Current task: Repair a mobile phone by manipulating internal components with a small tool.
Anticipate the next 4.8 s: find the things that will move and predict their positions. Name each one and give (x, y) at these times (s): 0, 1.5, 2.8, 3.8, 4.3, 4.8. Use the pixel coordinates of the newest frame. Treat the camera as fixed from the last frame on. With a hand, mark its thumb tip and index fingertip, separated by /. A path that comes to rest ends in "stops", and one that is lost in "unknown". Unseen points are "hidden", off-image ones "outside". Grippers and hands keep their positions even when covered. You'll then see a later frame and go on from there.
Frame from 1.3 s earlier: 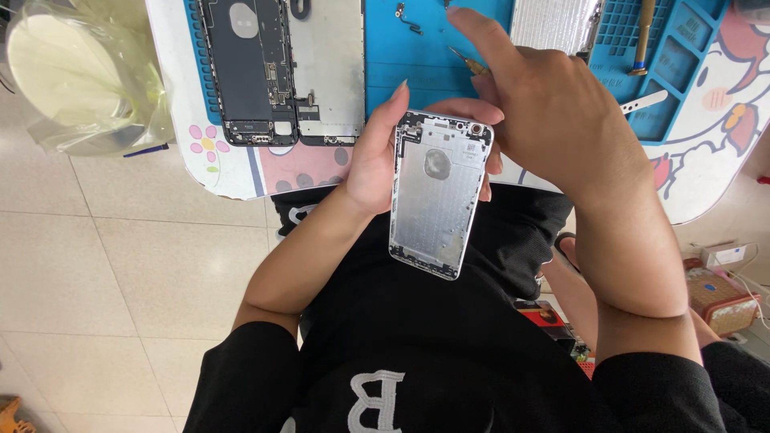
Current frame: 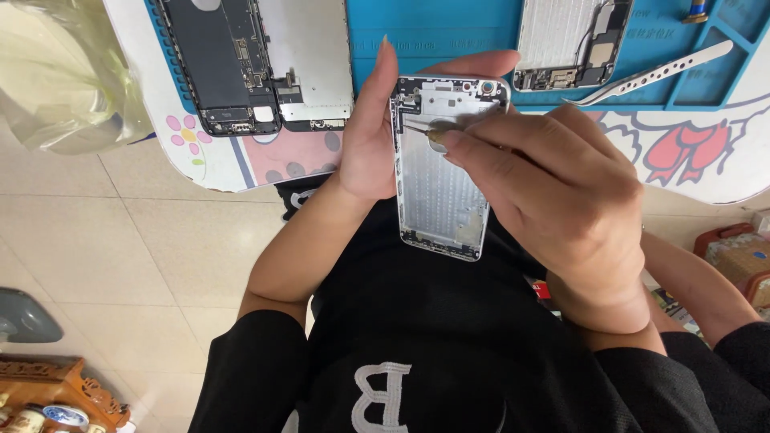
silver phone back housing: (445, 171) (447, 192) (437, 178) (438, 173) stops
small brass screwdriver: (460, 138) (507, 62) (435, 130) hidden hidden (431, 126)
left hand: (379, 41)/(488, 78) (410, 75)/(515, 141) (383, 48)/(483, 90) (377, 49)/(483, 85) (378, 45)/(480, 83) (375, 47)/(471, 62)
right hand: (456, 150)/(446, 134) (501, 68)/(494, 4) (452, 154)/(448, 137) (460, 152)/(398, 127) (449, 136)/(381, 129) (444, 130)/(397, 90)

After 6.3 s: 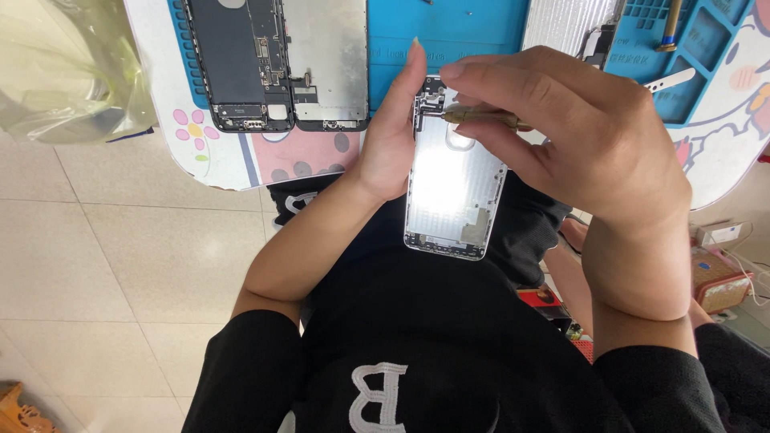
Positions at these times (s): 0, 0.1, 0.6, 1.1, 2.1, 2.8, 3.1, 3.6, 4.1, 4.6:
silver phone back housing: (456, 170) (458, 168) (458, 169) (457, 169) (455, 170) (461, 162) (460, 155) (454, 153) (449, 150) (457, 148)
small brass screwdriver: (487, 117) (490, 115) (493, 117) (493, 116) (461, 116) (470, 95) (486, 103) (504, 92) (492, 95) (474, 119)
left hand: (407, 50)/(481, 80) (408, 51)/(485, 83) (410, 52)/(478, 75) (409, 55)/(497, 89) (401, 47)/(481, 71) (406, 40)/(494, 72) (409, 57)/(500, 35) (409, 67)/(500, 33) (410, 71)/(485, 38) (408, 73)/(481, 46)
right hand: (460, 123)/(466, 80) (462, 121)/(470, 74) (465, 118)/(472, 74) (465, 118)/(477, 76) (469, 113)/(447, 71) (490, 125)/(484, 86) (493, 120)/(506, 89) (499, 100)/(512, 63) (493, 107)/(507, 79) (475, 138)/(491, 107)

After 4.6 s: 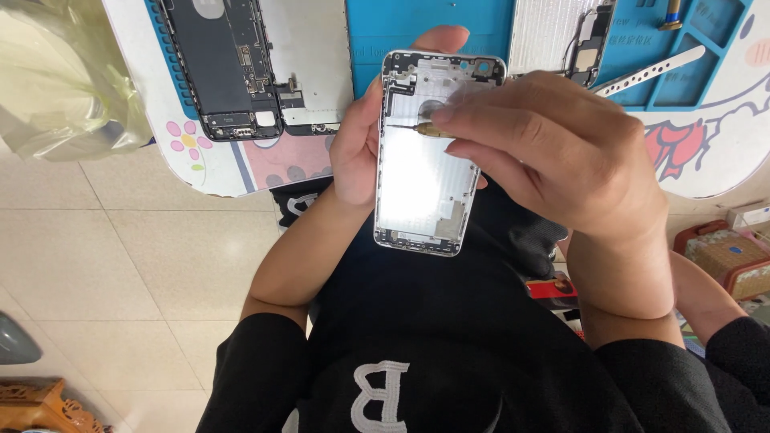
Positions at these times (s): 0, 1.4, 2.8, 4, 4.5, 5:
silver phone back housing: (432, 154) (440, 140) (436, 142) (418, 144) stops
small brass screwdriver: (436, 130) (426, 126) (431, 130) (376, 134) (387, 133) (380, 131)
left hand: (376, 83)/(451, 50) (378, 61)/(446, 36) (375, 56)/(454, 41) (355, 63)/(410, 53) (357, 68)/(415, 70) (352, 70)/(409, 72)
right hand: (441, 148)/(449, 118) (450, 140)/(444, 117) (459, 151)/(434, 109) (416, 134)/(378, 100) (410, 156)/(407, 133) (411, 147)/(405, 131)

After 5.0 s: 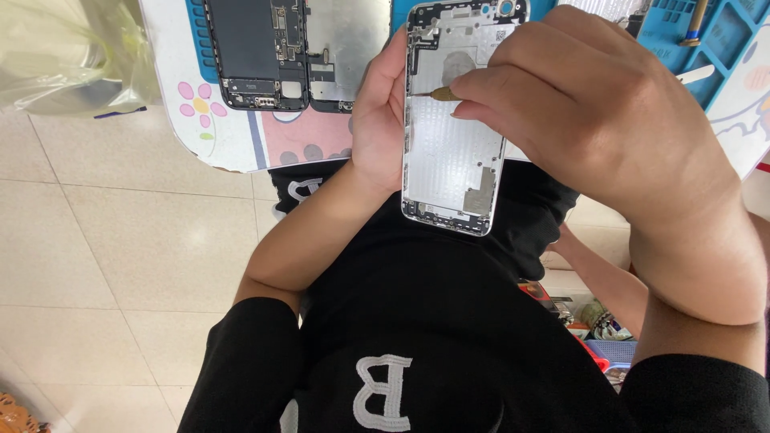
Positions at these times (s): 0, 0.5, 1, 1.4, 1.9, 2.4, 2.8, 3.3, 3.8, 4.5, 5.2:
small brass screwdriver: (446, 94) (450, 95) (447, 96) (452, 95) (438, 100) (481, 101) (448, 98) (460, 96) (485, 98) (499, 92) (502, 92)
right hand: (475, 114)/(476, 93) (465, 122)/(473, 93) (461, 128)/(461, 95) (485, 110)/(483, 110) (467, 102)/(450, 84) (479, 107)/(463, 78) (462, 132)/(454, 75) (472, 106)/(445, 65) (476, 117)/(460, 57) (496, 104)/(502, 55) (496, 105)/(500, 43)

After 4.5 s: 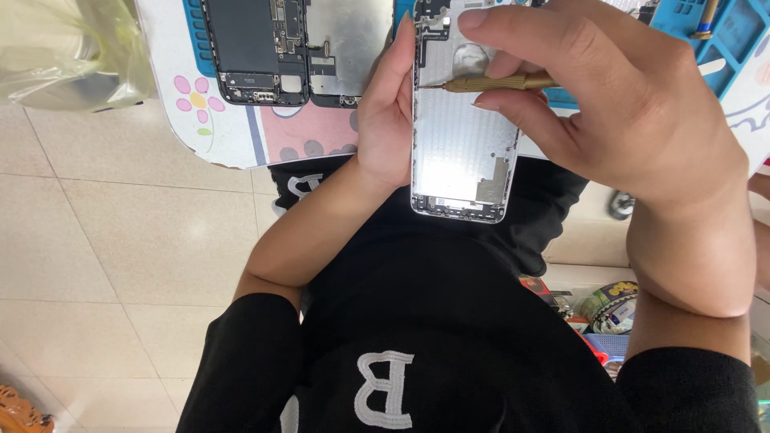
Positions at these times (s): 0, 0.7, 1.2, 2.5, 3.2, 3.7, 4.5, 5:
silver phone back housing: (467, 106) (467, 106) (463, 105) (461, 101) (462, 102) (466, 106) (424, 106) (429, 122)
small brass screwdriver: (500, 83) (504, 83) (470, 88) (492, 81) (513, 81) (593, 71) (582, 6) (571, 6)
left hand: (398, 23)/(473, 32) (396, 28)/(471, 31) (389, 28)/(465, 41) (391, 19)/(465, 52) (387, 25)/(469, 32) (398, 25)/(506, 20) (337, 30)/outside (353, 42)/outside
right hand: (497, 96)/(505, 44) (498, 97)/(502, 31) (462, 123)/(461, 49) (490, 83)/(487, 51) (502, 81)/(506, 11) (611, 70)/(622, 33) (600, 26)/outside (571, 68)/outside

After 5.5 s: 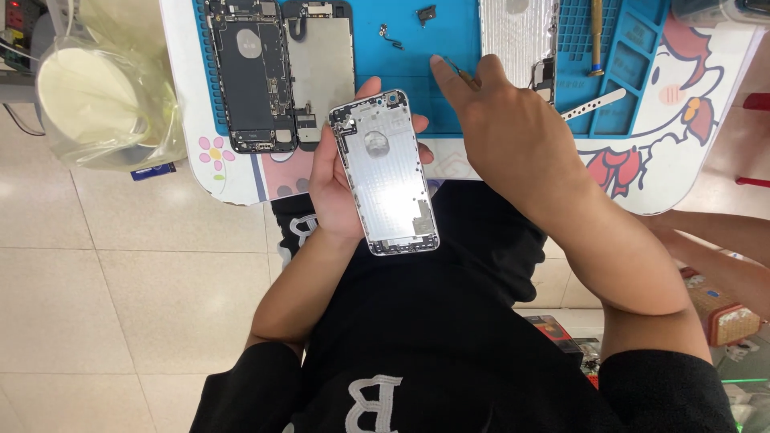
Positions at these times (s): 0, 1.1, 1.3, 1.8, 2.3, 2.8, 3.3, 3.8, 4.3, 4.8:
silver phone back housing: (385, 174) (424, 155) (437, 146) (448, 149) (452, 148) (429, 148) (407, 147) stops
small brass screwdriver: (470, 81) (517, 142) (499, 161) (462, 113) (465, 112) (521, 91) (495, 83) (491, 78) (487, 72) hidden
left hand: (324, 121)/(374, 79) (365, 83)/(430, 46) (380, 76)/(449, 50) (404, 87)/(466, 68) (403, 87)/(470, 69) (377, 93)/(439, 68) (345, 95)/(390, 50) (343, 94)/(388, 55) (344, 95)/(393, 50) (346, 96)/(395, 57)
right hand: (478, 111)/(444, 57) (504, 143)/(527, 123) (491, 163)/(511, 150) (468, 127)/(474, 113) (477, 124)/(482, 112) (527, 96)/(543, 67) (493, 88)/(491, 58) (502, 101)/(468, 55) (494, 93)/(484, 45) (497, 96)/(469, 45)

